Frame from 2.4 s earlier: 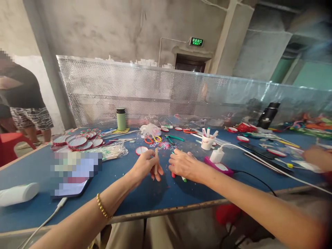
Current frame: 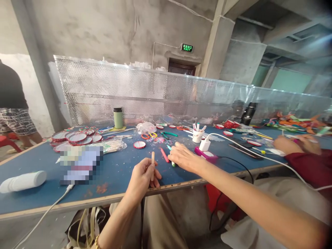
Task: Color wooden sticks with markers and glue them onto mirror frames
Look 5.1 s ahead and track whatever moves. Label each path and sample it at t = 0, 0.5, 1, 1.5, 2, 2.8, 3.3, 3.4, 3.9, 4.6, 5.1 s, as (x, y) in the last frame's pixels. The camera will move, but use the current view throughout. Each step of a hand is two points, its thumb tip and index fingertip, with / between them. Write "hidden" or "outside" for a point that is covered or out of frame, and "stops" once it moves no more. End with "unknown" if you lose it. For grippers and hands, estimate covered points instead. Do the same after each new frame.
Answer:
wooden craft stick: (153, 166) (151, 165) (151, 165) (150, 160) (153, 165) (154, 168) stops
white marker with green end: (172, 160) (182, 147) (173, 152) (175, 154) (173, 156) (173, 158) stops
right hand: (173, 157)/(170, 160) (177, 149)/(178, 151) (165, 148)/(164, 150) (168, 148)/(164, 148) (167, 151)/(161, 150) (164, 152)/(161, 154) (164, 153)/(162, 156) (164, 153)/(162, 157) stops

